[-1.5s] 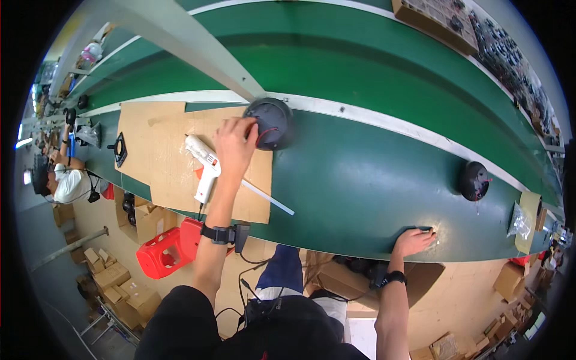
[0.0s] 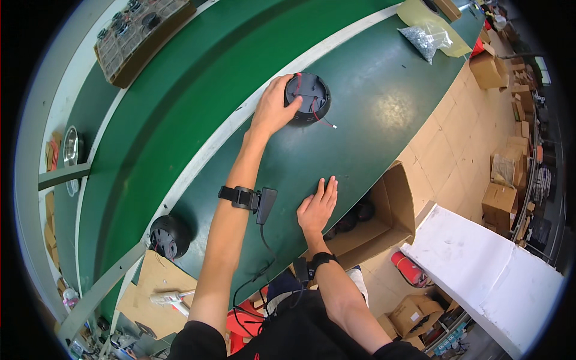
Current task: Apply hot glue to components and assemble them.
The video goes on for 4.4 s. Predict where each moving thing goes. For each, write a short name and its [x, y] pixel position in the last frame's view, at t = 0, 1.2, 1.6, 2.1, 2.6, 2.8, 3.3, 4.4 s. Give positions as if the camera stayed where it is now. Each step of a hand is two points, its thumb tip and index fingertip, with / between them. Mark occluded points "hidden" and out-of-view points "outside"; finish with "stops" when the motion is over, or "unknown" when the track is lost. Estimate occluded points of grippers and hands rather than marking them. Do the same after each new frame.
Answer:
black round speaker housing with red wires: [307, 97] [184, 198] stops
left hand: [302, 103]/[289, 73] [248, 328]/[239, 318] [241, 356]/[241, 355] [201, 347]/[204, 337] [196, 353]/[198, 348] [184, 350]/[195, 346] [180, 356]/[186, 358] [154, 349]/[150, 345]
right hand: [312, 196]/[324, 179] [329, 171]/[332, 158] [280, 243]/[274, 239] [209, 291]/[217, 288] [207, 287]/[218, 285] [205, 286]/[217, 282] [203, 288]/[215, 282] [108, 317]/[110, 317]

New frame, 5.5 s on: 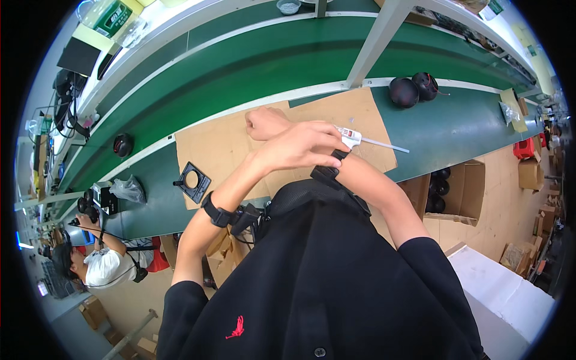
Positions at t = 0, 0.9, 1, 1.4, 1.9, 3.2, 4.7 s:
white hot glue gun: [348, 137] [348, 137] [348, 137] [348, 137] [348, 137] [341, 138] [330, 135]
black round speaker housing with red wires: [122, 144] [122, 144] [122, 144] [122, 144] [122, 144] [122, 144] [185, 113]
left hand: [338, 165]/[347, 149] [334, 168]/[343, 151] [338, 169]/[341, 146] [341, 169]/[332, 144] [343, 172]/[333, 151] [210, 189]/[211, 188] [215, 148]/[211, 116]
right hand: [254, 127]/[254, 126] [260, 115]/[259, 122] [267, 93]/[263, 100] [288, 69]/[281, 71] [299, 77]/[295, 79] [339, 152]/[352, 157] [330, 151]/[330, 145]

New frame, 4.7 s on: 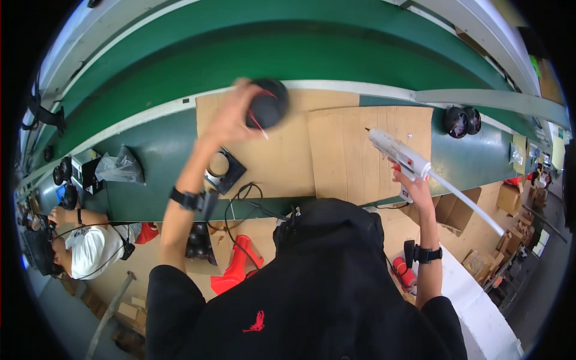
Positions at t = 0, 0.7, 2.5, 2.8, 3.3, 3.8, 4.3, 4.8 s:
white hot glue gun: [402, 158] [379, 178] [380, 167] [379, 164] [380, 163] [383, 163] stops
black round speaker housing with red wires: [265, 103] [303, 184] [294, 181] [294, 180] [295, 179] [287, 183] [278, 197] [278, 198]
left hand: [261, 134]/[264, 90] [313, 171]/[308, 165] [329, 202]/[331, 191] [333, 202]/[334, 191] [334, 201]/[335, 191] [323, 189]/[320, 185] [317, 151]/[315, 152] [317, 152]/[315, 152]
right hand: [396, 173]/[396, 165] [374, 192]/[375, 186] [372, 187]/[376, 179] [373, 186]/[377, 177] [373, 184]/[378, 178] [375, 184]/[380, 178] stops

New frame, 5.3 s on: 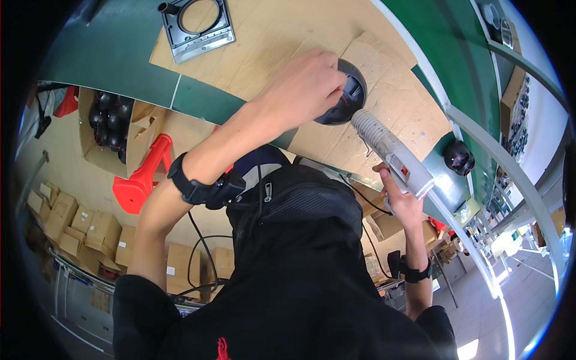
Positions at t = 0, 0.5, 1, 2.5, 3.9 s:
white hot glue gun: [396, 157] [392, 160] [397, 160] [389, 129] [392, 129]
left hand: [342, 92]/[337, 88] [326, 134]/[324, 128] [323, 113]/[321, 95] [308, 116]/[307, 105] [320, 150]/[327, 135]
right hand: [382, 171]/[383, 164] [378, 173]/[377, 164] [382, 173]/[381, 160] [378, 148]/[379, 149] [380, 149]/[383, 145]

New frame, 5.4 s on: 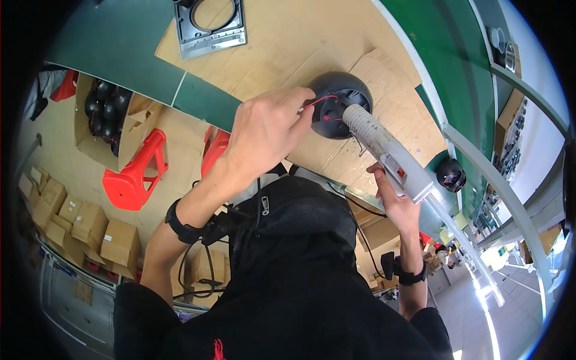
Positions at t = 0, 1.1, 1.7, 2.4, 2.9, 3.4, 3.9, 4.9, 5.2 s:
white hot glue gun: [391, 155] [404, 171] [387, 174] [366, 230] [350, 219] [360, 219] [371, 221] [406, 233] [397, 233]
black round speaker housing with red wires: [339, 105] [330, 101] [343, 110] [467, 233] [467, 227] [464, 246] stops
left hand: [307, 110]/[307, 98] [252, 90]/[265, 72] [293, 114]/[343, 65] [421, 187]/[458, 160] [447, 183]/[467, 174] [448, 174]/[460, 155] [456, 180]/[457, 174] [233, 85]/[257, 57] [244, 109]/[262, 72]
right hand: [377, 173]/[376, 167] [396, 174]/[391, 172] [380, 179]/[380, 174] [366, 229]/[367, 221] [350, 219]/[348, 209] [360, 219]/[358, 209] [369, 221]/[368, 213] [395, 243]/[394, 229] [387, 243]/[386, 232]

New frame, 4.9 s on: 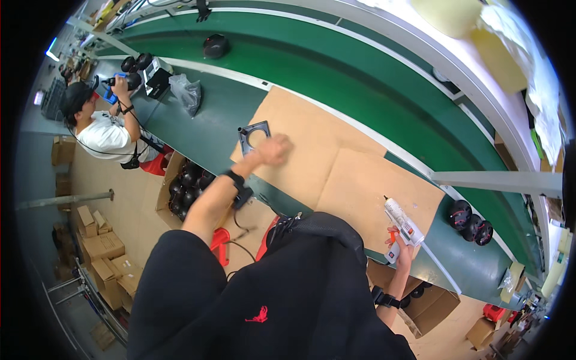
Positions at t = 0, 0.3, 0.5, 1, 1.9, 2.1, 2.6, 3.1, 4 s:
white hot glue gun: [404, 226] [392, 224] [388, 218] [383, 207] [376, 209] [385, 216] [412, 245] [405, 220] [385, 188]
black round speaker housing with red wires: [214, 46] [214, 46] [214, 46] [214, 46] [214, 46] [214, 46] [245, 52] [272, 50] [330, 155]
left hand: [283, 158]/[291, 145] [289, 169]/[294, 151] [292, 169]/[297, 151] [294, 168]/[298, 150] [296, 164]/[299, 151] [290, 119]/[290, 116] [256, 52]/[228, 44] [280, 59]/[258, 38] [327, 167]/[333, 145]
right hand: [396, 233]/[395, 227] [386, 231]/[386, 227] [381, 224]/[382, 222] [376, 215]/[378, 217] [371, 219]/[373, 218] [378, 222]/[380, 220] [406, 248]/[407, 246] [399, 233]/[396, 231] [380, 193]/[381, 188]

